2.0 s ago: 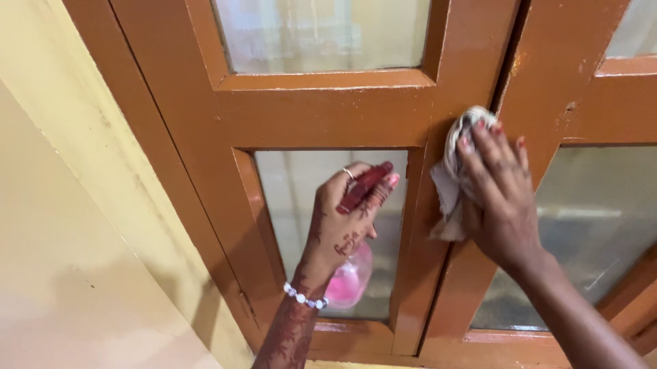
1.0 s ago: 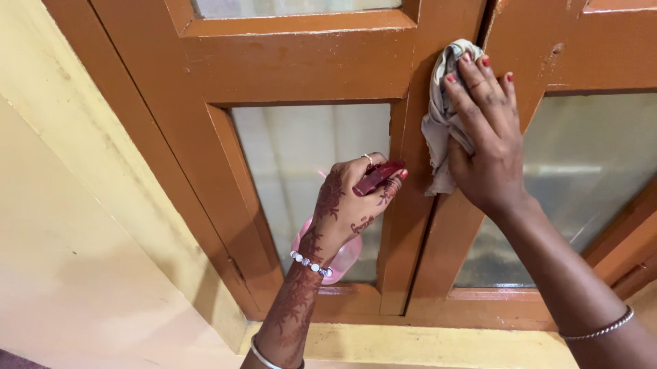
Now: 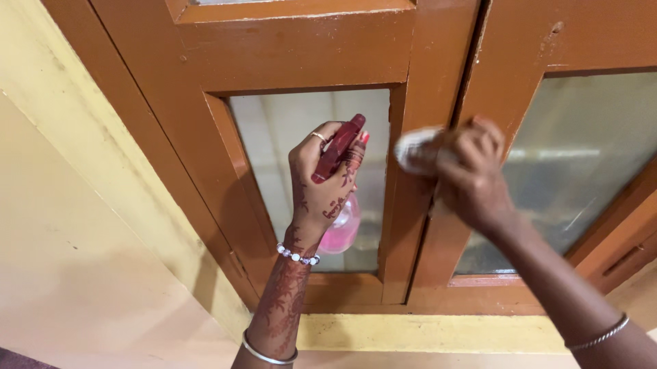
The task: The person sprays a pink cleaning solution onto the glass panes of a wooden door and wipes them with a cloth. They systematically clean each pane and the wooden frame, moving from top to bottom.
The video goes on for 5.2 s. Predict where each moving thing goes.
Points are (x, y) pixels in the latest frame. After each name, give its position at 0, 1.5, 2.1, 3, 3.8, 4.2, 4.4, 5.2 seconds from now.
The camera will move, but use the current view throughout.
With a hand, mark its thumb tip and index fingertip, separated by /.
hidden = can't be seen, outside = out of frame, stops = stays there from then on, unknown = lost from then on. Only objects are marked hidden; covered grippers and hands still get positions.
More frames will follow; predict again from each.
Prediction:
pink spray bottle with dark red trigger: (344, 215) (347, 217) (349, 217) (352, 234) (343, 242) (353, 255) (361, 268) (369, 285)
crumpled white cloth: (426, 152) (443, 173) (446, 133) (424, 174) (425, 170) (413, 229) (414, 249) (465, 177)
left hand: (362, 141)/(360, 134) (359, 134)/(358, 126) (357, 140)/(356, 140) (357, 167)/(355, 164) (350, 183)/(348, 180) (368, 197)/(369, 197) (395, 209)/(392, 207) (401, 220)/(397, 224)
right hand: (421, 164)/(411, 164) (441, 202)/(433, 174) (450, 156)/(432, 139) (427, 186)/(415, 173) (425, 182)/(416, 171) (422, 242)/(405, 230) (425, 261)/(415, 255) (488, 198)/(470, 186)

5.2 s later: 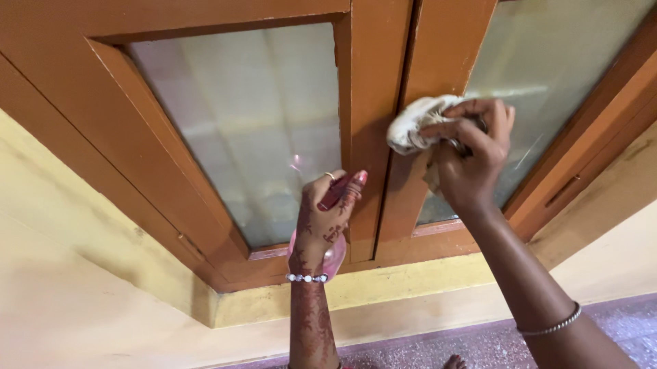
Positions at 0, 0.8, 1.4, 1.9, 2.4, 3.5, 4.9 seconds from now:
pink spray bottle with dark red trigger: (334, 251) (329, 220) (319, 218) (313, 220) (310, 218) (300, 222) (313, 222)
crumpled white cloth: (423, 125) (386, 186) (379, 168) (379, 147) (373, 158) (360, 160) (369, 153)
left hand: (360, 179)/(357, 183) (320, 149)/(324, 152) (293, 154)/(296, 144) (287, 154)/(291, 145) (286, 149)/(292, 149) (272, 151)/(280, 153) (301, 157)/(307, 158)
right hand: (447, 145)/(429, 133) (399, 195)/(386, 191) (389, 179)/(379, 173) (387, 160)/(375, 155) (379, 181)/(365, 159) (365, 183)/(351, 165) (370, 176)/(358, 159)

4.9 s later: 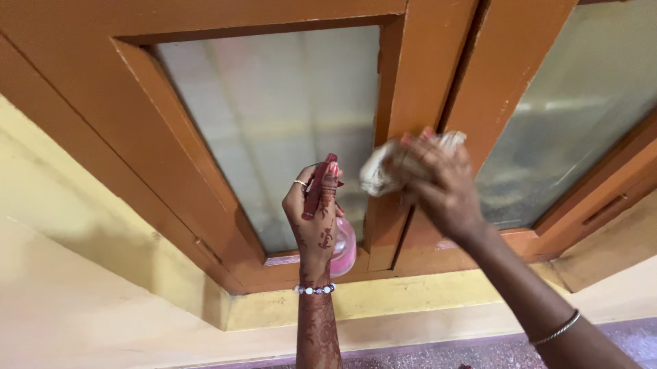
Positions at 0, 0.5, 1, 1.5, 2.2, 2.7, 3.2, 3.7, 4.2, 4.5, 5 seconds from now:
pink spray bottle with dark red trigger: (342, 239) (341, 234) (335, 237) (335, 235) (343, 242) (367, 232) (326, 252) (273, 266) (254, 241) (241, 240) (216, 243)
crumpled white cloth: (400, 164) (405, 168) (400, 191) (408, 159) (427, 126) (422, 121) (416, 115) (374, 111) (330, 150) (331, 179) (295, 153)
left hand: (332, 170)/(336, 169) (332, 165)/(336, 160) (321, 164)/(324, 160) (328, 164)/(331, 164) (343, 186)/(342, 169) (363, 184)/(349, 150) (323, 196)/(325, 165) (296, 195)/(292, 188) (251, 178)/(252, 152) (237, 186)/(242, 159) (210, 184)/(210, 155)
right hand: (400, 188)/(390, 171) (398, 194)/(399, 169) (434, 206)/(395, 192) (415, 174)/(399, 159) (432, 148)/(421, 134) (430, 158)/(414, 120) (427, 158)/(396, 122) (374, 150)/(356, 102) (346, 181)/(312, 158) (348, 208)/(316, 183) (303, 182)/(270, 164)

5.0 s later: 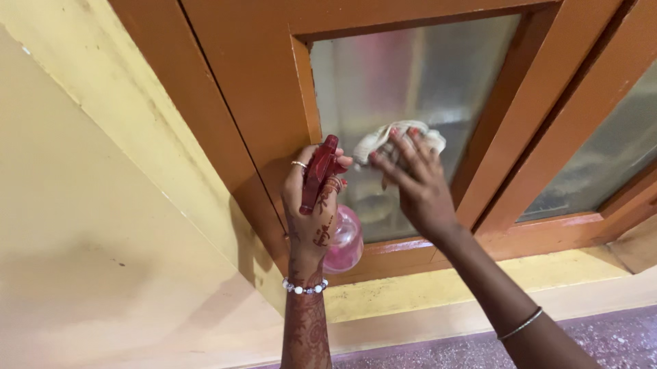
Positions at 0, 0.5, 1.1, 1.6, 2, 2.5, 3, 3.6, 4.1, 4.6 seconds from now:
pink spray bottle with dark red trigger: (344, 232) (333, 240) (331, 249) (338, 247) (351, 236) (361, 225) (355, 227) (352, 232) (358, 237) (360, 244)
crumpled white cloth: (395, 144) (390, 114) (366, 192) (374, 148) (377, 162) (381, 162) (416, 117) (389, 184) (407, 134) (406, 203)
left hand: (333, 176)/(334, 147) (317, 189)/(320, 160) (316, 196)/(315, 166) (326, 192)/(324, 164) (336, 181)/(334, 154) (351, 170)/(352, 151) (338, 181)/(341, 149) (335, 182)/(337, 155) (339, 190)/(342, 159) (345, 197)/(349, 166)
right hand: (400, 172)/(372, 156) (401, 128)/(378, 114) (372, 207)/(358, 200) (376, 169)/(365, 159) (386, 180)/(373, 165) (384, 184)/(369, 168) (422, 149)/(411, 117) (402, 198)/(385, 199) (405, 159)/(391, 141) (415, 215)/(401, 208)

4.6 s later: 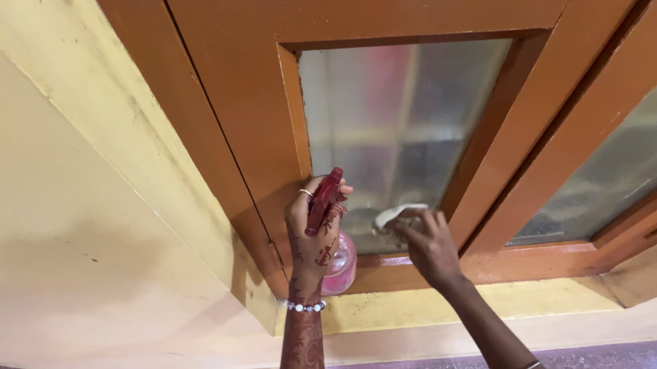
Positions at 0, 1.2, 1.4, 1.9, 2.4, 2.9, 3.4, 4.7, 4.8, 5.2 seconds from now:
pink spray bottle with dark red trigger: (342, 257) (328, 265) (323, 268) (322, 271) (320, 271) (312, 269) (310, 275) (311, 277) (312, 278) (320, 261)
crumpled white cloth: (395, 218) (422, 168) (406, 196) (394, 191) (378, 225) (379, 144) (346, 236) (339, 253) (340, 246) (357, 194)
left hand: (330, 208)/(337, 176) (322, 222)/(325, 192) (314, 227)/(317, 198) (314, 228)/(318, 200) (312, 229)/(315, 200) (307, 224)/(309, 197) (301, 233)/(303, 205) (309, 238)/(308, 211) (311, 238)/(313, 212) (315, 222)/(318, 194)
right hand: (403, 231)/(390, 223) (432, 194)/(419, 169) (409, 210)/(401, 196) (405, 212)/(390, 192) (382, 235)/(371, 222) (388, 173)/(376, 144) (349, 246)/(334, 236) (345, 258)/(330, 253) (343, 249)/(332, 243) (355, 208)/(343, 195)

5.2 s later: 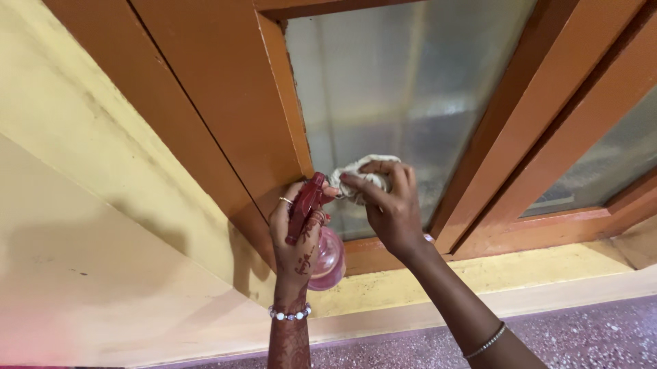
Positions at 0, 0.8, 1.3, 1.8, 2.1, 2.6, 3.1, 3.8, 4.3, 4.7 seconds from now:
pink spray bottle with dark red trigger: (326, 253) (326, 278) (339, 272) (362, 250) (385, 226) (446, 218) (488, 223) (524, 226) (546, 227) (560, 219)
crumpled white cloth: (361, 177) (356, 245) (408, 236) (443, 194) (500, 134) (496, 172) (589, 90) (651, 69) (571, 176) outside
left hand: (318, 212)/(320, 181) (318, 242)/(315, 215) (330, 239)/(334, 211) (351, 201)/(351, 175) (372, 155)/(375, 136) (437, 146)/(448, 125) (484, 145)/(500, 119) (521, 151)/(534, 128) (547, 155)/(556, 133) (562, 149)/(571, 125)
right hand: (360, 192)/(346, 181) (374, 262)/(353, 243) (419, 252)/(409, 234) (454, 217)/(441, 195) (494, 151)/(486, 145) (498, 185)/(486, 176) (597, 123)/(580, 90) outside (576, 194)/(590, 161) outside

